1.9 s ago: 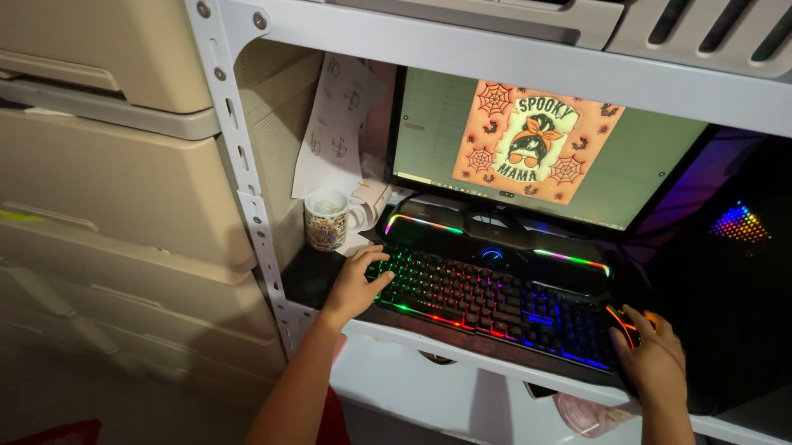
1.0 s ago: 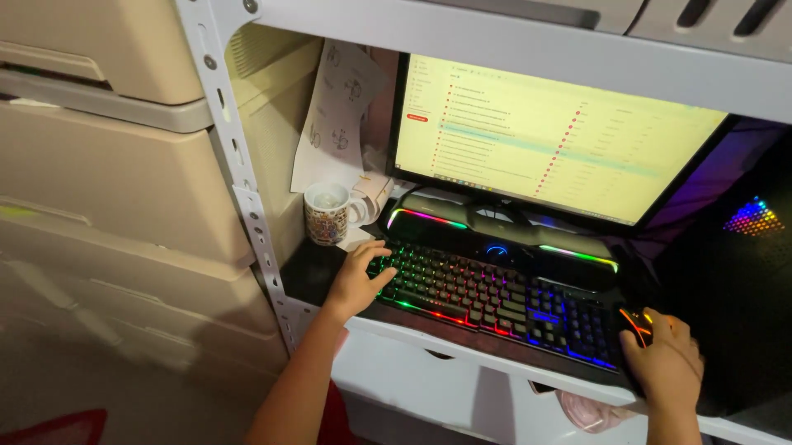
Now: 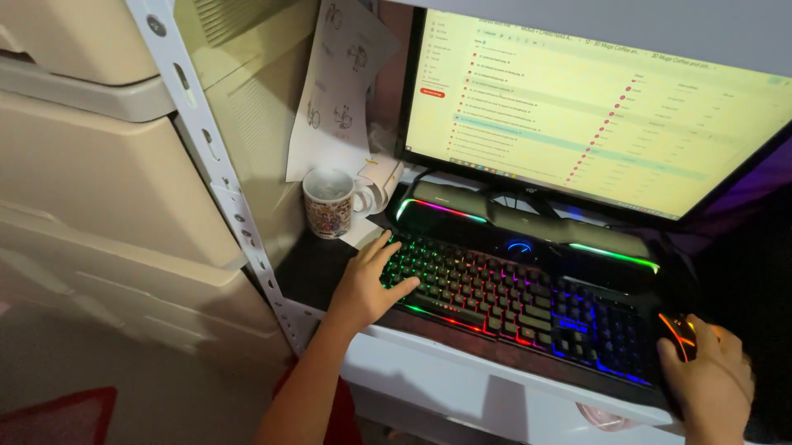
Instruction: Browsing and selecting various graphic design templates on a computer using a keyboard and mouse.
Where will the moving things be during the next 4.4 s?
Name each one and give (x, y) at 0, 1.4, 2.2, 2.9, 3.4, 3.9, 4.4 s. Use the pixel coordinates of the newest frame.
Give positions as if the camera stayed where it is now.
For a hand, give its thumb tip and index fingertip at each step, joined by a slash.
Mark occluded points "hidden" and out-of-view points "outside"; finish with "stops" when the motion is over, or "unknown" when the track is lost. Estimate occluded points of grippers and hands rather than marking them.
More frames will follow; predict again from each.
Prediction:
right hand: (665, 345)/(693, 319) (664, 345)/(684, 316) (662, 345)/(682, 315) (660, 343)/(686, 314) (654, 338)/(674, 308) (654, 336)/(673, 308) (659, 342)/(681, 313)

